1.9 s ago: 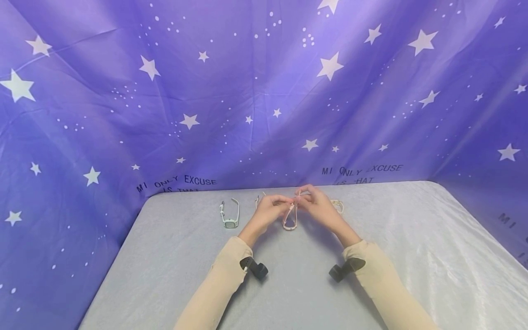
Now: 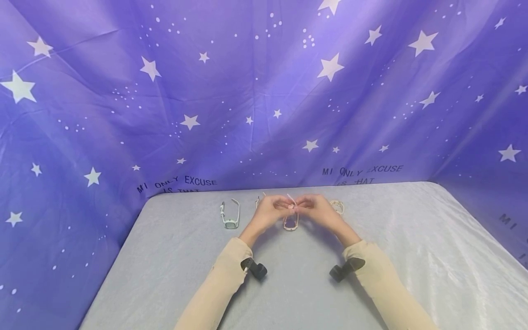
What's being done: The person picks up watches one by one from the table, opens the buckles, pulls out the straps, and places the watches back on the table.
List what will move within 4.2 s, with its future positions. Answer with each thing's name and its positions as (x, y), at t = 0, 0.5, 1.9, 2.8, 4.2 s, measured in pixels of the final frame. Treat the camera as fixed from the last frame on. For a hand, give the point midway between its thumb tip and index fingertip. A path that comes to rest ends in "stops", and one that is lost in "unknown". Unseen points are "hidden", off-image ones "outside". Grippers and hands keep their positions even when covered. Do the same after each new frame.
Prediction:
left hand: (298, 209) (298, 208) (295, 204) (291, 201) (288, 199)

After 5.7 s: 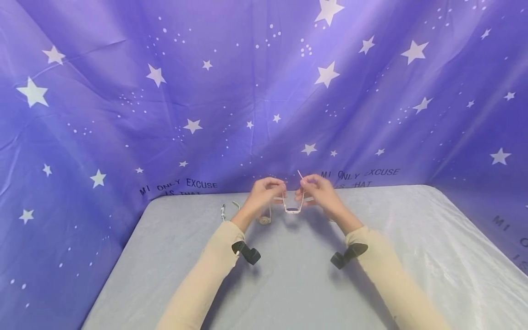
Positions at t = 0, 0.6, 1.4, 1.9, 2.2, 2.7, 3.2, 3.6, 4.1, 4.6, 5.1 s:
pink wristwatch: (292, 202) (291, 202) (287, 209) stops
left hand: (289, 187) (285, 190) (283, 198) (282, 199) (280, 200) (281, 205) stops
right hand: (304, 183) (302, 187) (296, 195) (294, 198) (293, 203) stops

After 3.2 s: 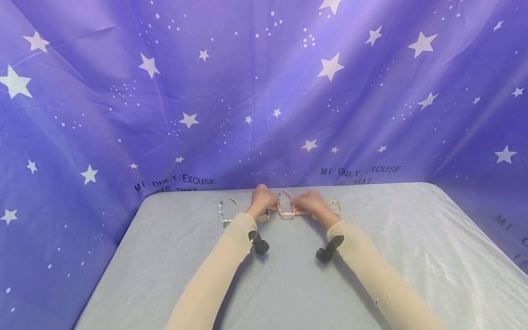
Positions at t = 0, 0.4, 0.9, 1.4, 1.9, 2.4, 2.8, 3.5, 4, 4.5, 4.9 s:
left hand: (278, 202) (278, 202) (277, 204) (277, 204) (279, 203) (284, 190) (302, 178) (323, 192) (327, 202) (331, 206) (334, 207)
right hand: (295, 202) (295, 203) (295, 203) (295, 204) (294, 203) (296, 197) (310, 183) (338, 188) (342, 204) (343, 209) (343, 209)

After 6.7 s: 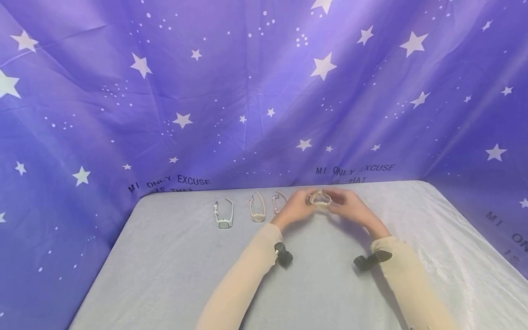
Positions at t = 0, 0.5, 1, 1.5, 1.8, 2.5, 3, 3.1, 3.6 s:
cream wristwatch: (320, 201) (310, 194) (297, 191) (288, 191) (284, 192) stops
left hand: (327, 199) (311, 193) (298, 192) (288, 192) (283, 193) stops
right hand: (330, 199) (320, 193) (308, 191) (298, 192) (293, 192) stops

